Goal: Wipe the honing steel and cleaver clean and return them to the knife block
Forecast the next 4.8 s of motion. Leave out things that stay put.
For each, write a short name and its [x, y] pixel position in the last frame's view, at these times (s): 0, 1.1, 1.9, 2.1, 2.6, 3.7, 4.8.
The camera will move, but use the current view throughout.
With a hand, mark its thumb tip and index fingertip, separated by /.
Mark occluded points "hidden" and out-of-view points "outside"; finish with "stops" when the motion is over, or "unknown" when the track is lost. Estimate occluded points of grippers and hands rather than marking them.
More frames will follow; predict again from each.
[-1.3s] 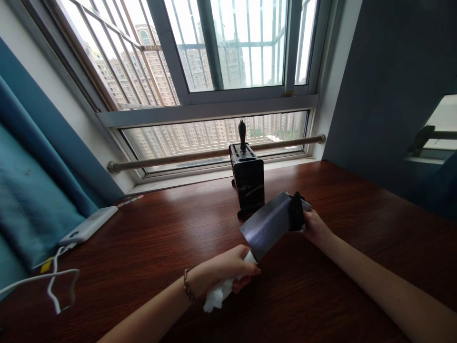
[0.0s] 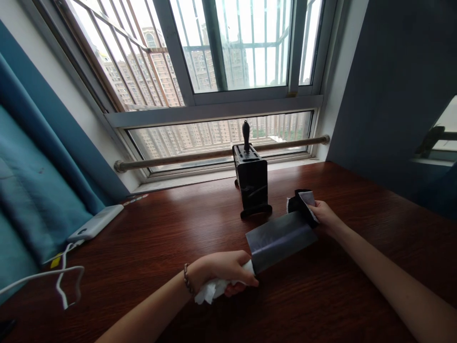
white and black wiping cloth: [303, 206] [263, 253] [268, 249] [268, 249] [299, 235] [277, 245] [306, 214]
right hand: [298, 206]/[300, 208] [270, 272]/[254, 253] [272, 270]/[252, 256] [272, 268]/[252, 255] [294, 234]/[289, 220] [269, 255]/[260, 232] [303, 201]/[301, 211]

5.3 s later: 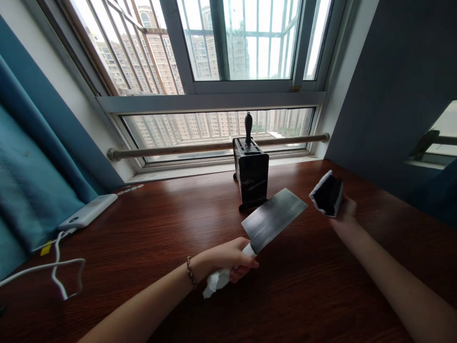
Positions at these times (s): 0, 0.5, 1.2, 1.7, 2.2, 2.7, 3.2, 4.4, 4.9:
white and black wiping cloth: [289, 221] [266, 238] [306, 203] [307, 216] [307, 220] [314, 202] [275, 222] [269, 223] [288, 201]

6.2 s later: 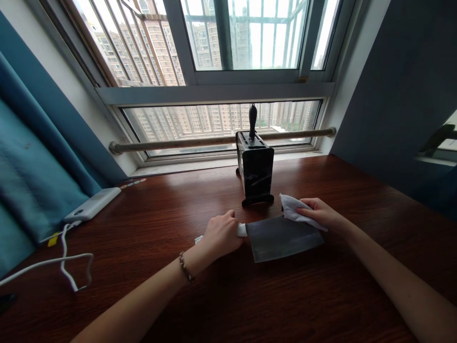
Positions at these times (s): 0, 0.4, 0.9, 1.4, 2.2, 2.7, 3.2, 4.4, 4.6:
white and black wiping cloth: [298, 211] [295, 210] [300, 204] [265, 239] [288, 219] [286, 219] [268, 236] [284, 244] [298, 234]
left hand: [242, 233]/[234, 234] [242, 233]/[238, 230] [254, 240]/[242, 237] [245, 239]/[242, 237] [256, 240]/[243, 236] [256, 240]/[243, 236] [247, 239]/[243, 238] [254, 239]/[243, 237] [256, 239]/[243, 238]
right hand: [296, 210]/[293, 212] [294, 209]/[294, 212] [302, 203]/[307, 207] [267, 259]/[255, 239] [280, 230]/[275, 219] [282, 230]/[273, 223] [270, 256]/[255, 254] [276, 257]/[269, 258] [287, 236]/[286, 243]

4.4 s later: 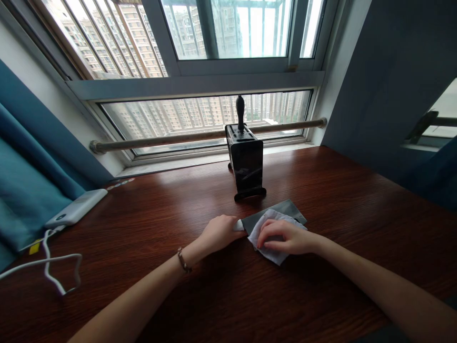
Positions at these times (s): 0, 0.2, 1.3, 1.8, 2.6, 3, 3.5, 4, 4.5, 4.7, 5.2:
white and black wiping cloth: [273, 235] [288, 225] [292, 222] [313, 206] [269, 223] [283, 219] [280, 231] [304, 225] [313, 224] [316, 225] [305, 226]
right hand: [266, 249]/[259, 250] [278, 228]/[277, 235] [283, 225]/[290, 232] [290, 205]/[291, 209] [266, 245]/[256, 242] [279, 229]/[276, 231] [270, 234]/[271, 234] [293, 224]/[293, 223] [302, 221]/[301, 220] [305, 221]/[303, 219] [293, 222]/[293, 222]

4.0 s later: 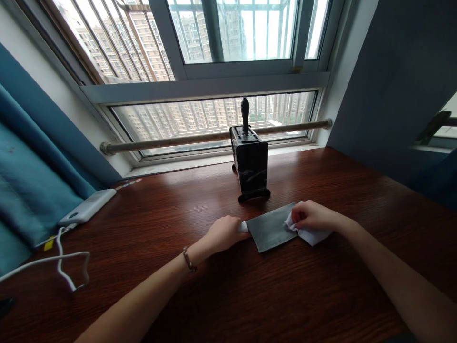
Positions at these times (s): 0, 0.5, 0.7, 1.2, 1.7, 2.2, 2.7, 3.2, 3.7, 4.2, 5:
white and black wiping cloth: [309, 228] [318, 227] [321, 228] [310, 229] [331, 227] [315, 232] [326, 229] [316, 228] [315, 230] [328, 224] [308, 230]
right hand: [297, 227]/[297, 225] [307, 223]/[306, 222] [310, 223]/[308, 222] [297, 225]/[298, 224] [319, 223]/[316, 221] [302, 229]/[302, 227] [311, 224]/[311, 221] [300, 225]/[303, 223] [299, 229]/[302, 225] [310, 220]/[316, 215] [303, 212]/[303, 213]

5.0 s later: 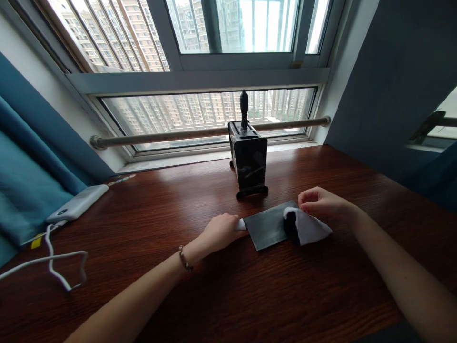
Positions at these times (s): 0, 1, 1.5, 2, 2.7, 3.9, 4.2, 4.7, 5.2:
white and black wiping cloth: [306, 227] [276, 246] [293, 234] [309, 221] [304, 225] [307, 214] [304, 213] [277, 220] [268, 233]
right hand: [302, 209]/[302, 210] [272, 237]/[274, 233] [286, 234]/[285, 224] [299, 218]/[300, 215] [302, 225]/[299, 222] [300, 212]/[300, 211] [298, 211]/[299, 209] [277, 218]/[276, 216] [273, 241]/[264, 230]

